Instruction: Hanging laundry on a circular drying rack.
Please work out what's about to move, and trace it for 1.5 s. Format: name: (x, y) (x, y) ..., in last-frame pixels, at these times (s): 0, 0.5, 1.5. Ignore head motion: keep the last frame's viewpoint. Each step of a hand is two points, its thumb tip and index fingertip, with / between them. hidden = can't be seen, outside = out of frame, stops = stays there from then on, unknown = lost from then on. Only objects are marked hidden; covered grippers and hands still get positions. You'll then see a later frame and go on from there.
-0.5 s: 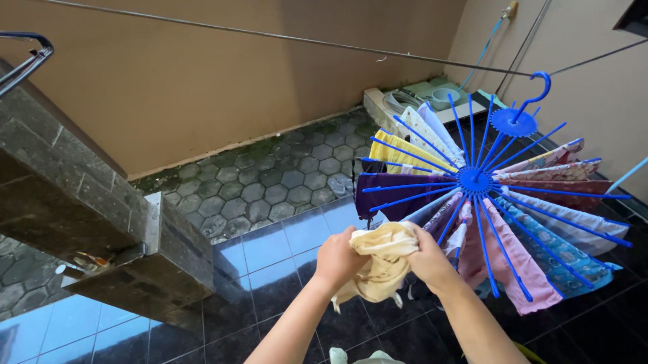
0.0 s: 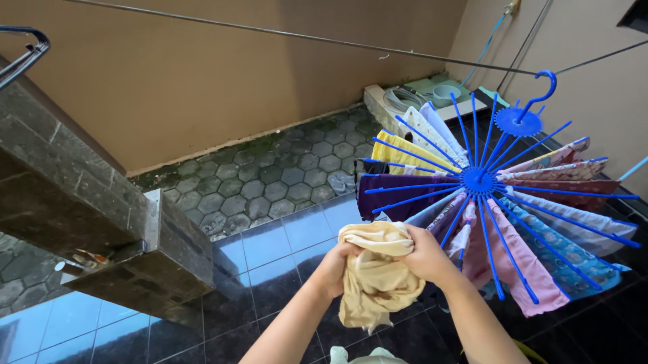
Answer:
cream-colored garment: (377, 271) (381, 256) (370, 259)
left hand: (366, 251)/(378, 236) (380, 253)/(376, 238) (365, 253)/(358, 235)
right hand: (386, 252)/(383, 234) (393, 251)/(390, 228) (381, 248)/(372, 224)

